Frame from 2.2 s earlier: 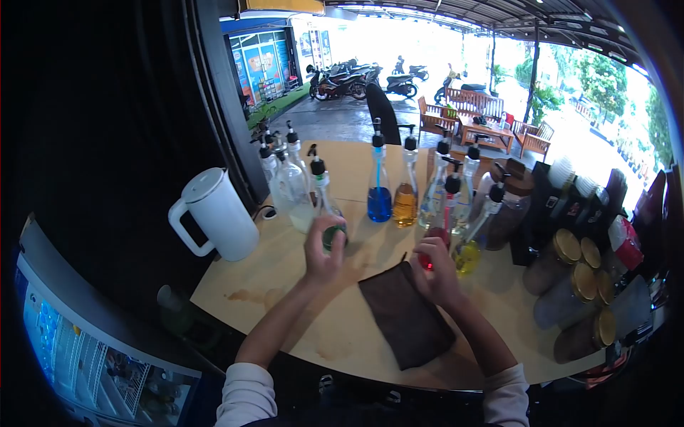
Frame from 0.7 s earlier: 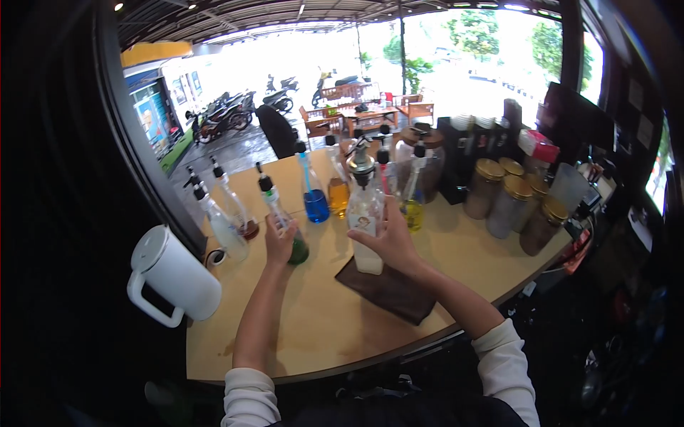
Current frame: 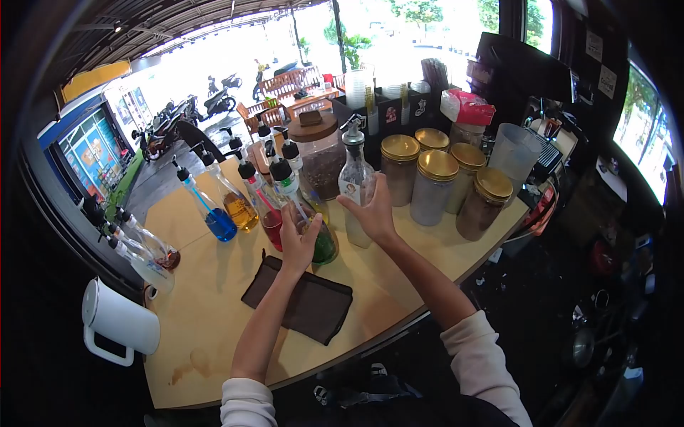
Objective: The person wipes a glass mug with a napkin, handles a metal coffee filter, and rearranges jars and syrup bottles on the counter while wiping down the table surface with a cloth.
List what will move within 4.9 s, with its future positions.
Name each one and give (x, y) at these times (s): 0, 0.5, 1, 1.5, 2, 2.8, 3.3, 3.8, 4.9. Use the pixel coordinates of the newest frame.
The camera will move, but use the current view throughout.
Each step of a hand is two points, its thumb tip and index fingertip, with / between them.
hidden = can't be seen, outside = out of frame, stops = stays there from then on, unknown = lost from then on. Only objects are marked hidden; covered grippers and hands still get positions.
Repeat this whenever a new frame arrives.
blue syrup pump bottle: (212, 212) (212, 212) (212, 212) (212, 212) (212, 212) (187, 224) (206, 212) (211, 209) (212, 211)
brown cloth: (301, 299) (301, 299) (301, 299) (301, 299) (301, 299) (286, 294) (285, 293) hidden (203, 283)
left hand: (318, 216)/(301, 205) (328, 222)/(304, 206) (356, 314)/(360, 289) (210, 299)/(194, 280) (196, 259)/(181, 244) (205, 233)/(185, 222) (223, 219)/(201, 209) (227, 217)/(207, 207) (160, 271)/(141, 266)
right hand: (341, 197)/(366, 179) (342, 191)/(368, 169) (241, 208)/(243, 200) (195, 272)/(192, 276) (228, 280)/(228, 270) (260, 302)/(249, 283) (259, 302)/(248, 282) unknown

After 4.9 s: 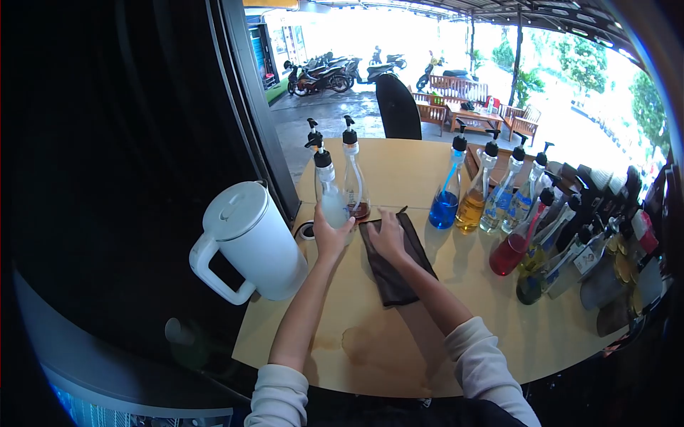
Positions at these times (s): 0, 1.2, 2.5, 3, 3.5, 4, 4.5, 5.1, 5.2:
brown cloth: (398, 259) (400, 259) (400, 259) (400, 259) (400, 259) (400, 259) (397, 258) (371, 243) (389, 226)
cloudy white syrup pump bottle: (332, 203) (309, 242) (309, 242) (309, 242) (309, 242) (309, 242) (313, 243) (312, 261) (304, 266)
brown syrup pump bottle: (356, 187) (434, 217) (578, 312) (591, 293) (593, 291) (589, 296) stops
orange-red syrup pump bottle: (318, 171) (318, 171) (570, 298) (585, 295) (576, 293) (568, 296) stops
left hand: (352, 221)/(326, 201) (357, 165)/(316, 168) (593, 267)/(587, 255) (606, 280)/(601, 268) (602, 281)/(595, 268) (557, 308)/(561, 282) (351, 265)/(314, 242) (332, 263)/(310, 245) (326, 268)/(305, 250)
right hand: (367, 227)/(380, 209) (421, 238)/(440, 212) (569, 328)/(582, 306) (583, 305)/(595, 291) (588, 302)/(602, 291) (544, 342)/(551, 339) (377, 255)/(385, 232) (353, 238)/(356, 219) (360, 223)/(365, 206)

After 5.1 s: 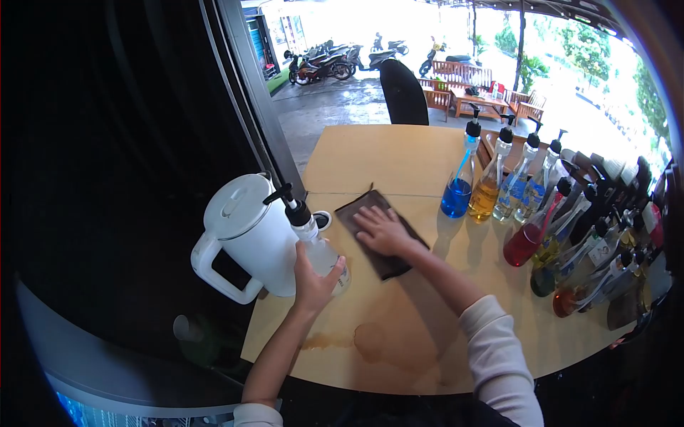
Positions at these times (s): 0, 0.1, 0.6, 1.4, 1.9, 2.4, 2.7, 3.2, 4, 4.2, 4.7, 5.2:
brown cloth: (382, 234) (400, 216) (345, 210) (382, 246) (381, 254) (448, 275) (454, 278) (449, 278) (441, 277) (388, 238) (380, 257) (348, 254)
cloudy white syrup pump bottle: (321, 254) (313, 260) (312, 265) (313, 262) (311, 259) (397, 194) (423, 183) (430, 178) stops
left hand: (343, 258)/(319, 240) (337, 264)/(314, 245) (336, 266)/(313, 245) (338, 266)/(313, 245) (338, 263)/(312, 245) (421, 201)/(398, 172) (441, 183)/(421, 158) (446, 182)/(429, 156) (376, 266)/(359, 230) (224, 277)/(191, 268) (200, 264)/(198, 262) (203, 264)/(200, 262)
right hand: (363, 229)/(366, 209) (370, 213)/(374, 195) (329, 213)/(319, 205) (366, 254)/(360, 232) (369, 252)/(366, 230) (431, 284)/(427, 258) (435, 288)/(432, 260) unknown

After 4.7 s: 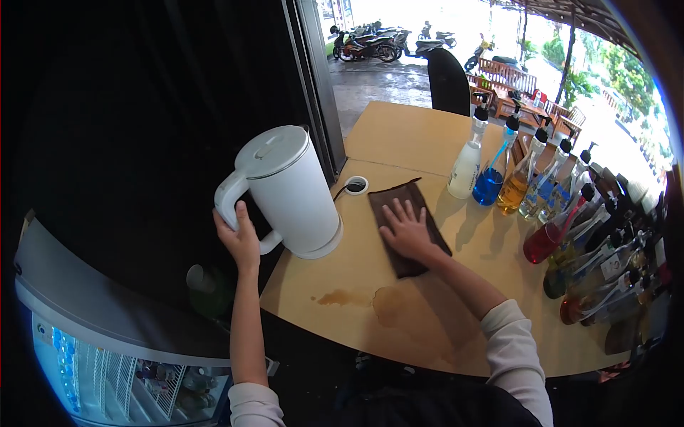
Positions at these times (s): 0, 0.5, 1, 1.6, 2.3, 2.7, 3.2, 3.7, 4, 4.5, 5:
brown cloth: (408, 228) (378, 221) (379, 220) (368, 224) (423, 250) (408, 283) (441, 306) (300, 302) (447, 329) (329, 317) (393, 327)
white electric kettle: (286, 192) (288, 192) (288, 198) (283, 201) (305, 185) (307, 190) stops
left hand: (239, 200)/(236, 200) (242, 201)/(238, 201) (244, 214)/(238, 212) (240, 219)/(231, 213) (274, 201)/(265, 199) (277, 235)/(253, 221) (248, 310)/(239, 299) (242, 304)/(235, 292) (229, 309)/(224, 298) (287, 334)/(282, 325) (346, 340)/(342, 329)
right hand: (379, 235)/(380, 211) (354, 225)/(353, 204) (354, 225)/(353, 204) (346, 231)/(338, 214) (407, 259)/(398, 237) (397, 292)/(382, 276) (414, 305)/(421, 276) (278, 312)/(277, 289) (417, 312)/(439, 293) (307, 331)/(307, 305) (368, 332)/(375, 306)

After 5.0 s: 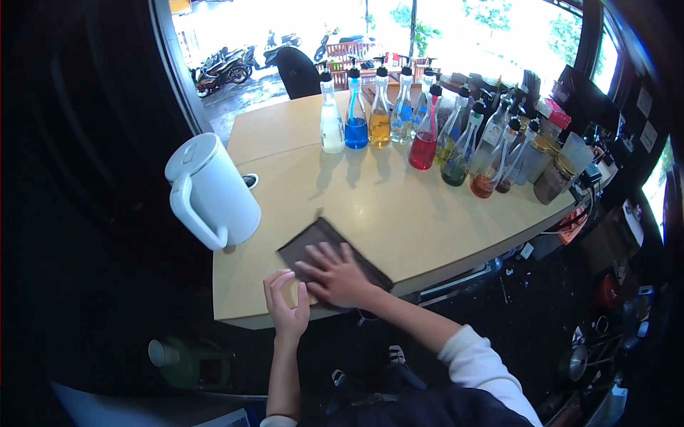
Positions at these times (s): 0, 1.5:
brown cloth: (335, 265) (299, 197)
left hand: (300, 285)/(290, 275) (242, 283)/(223, 272)
right hand: (317, 280)/(309, 256) (286, 210)/(271, 205)

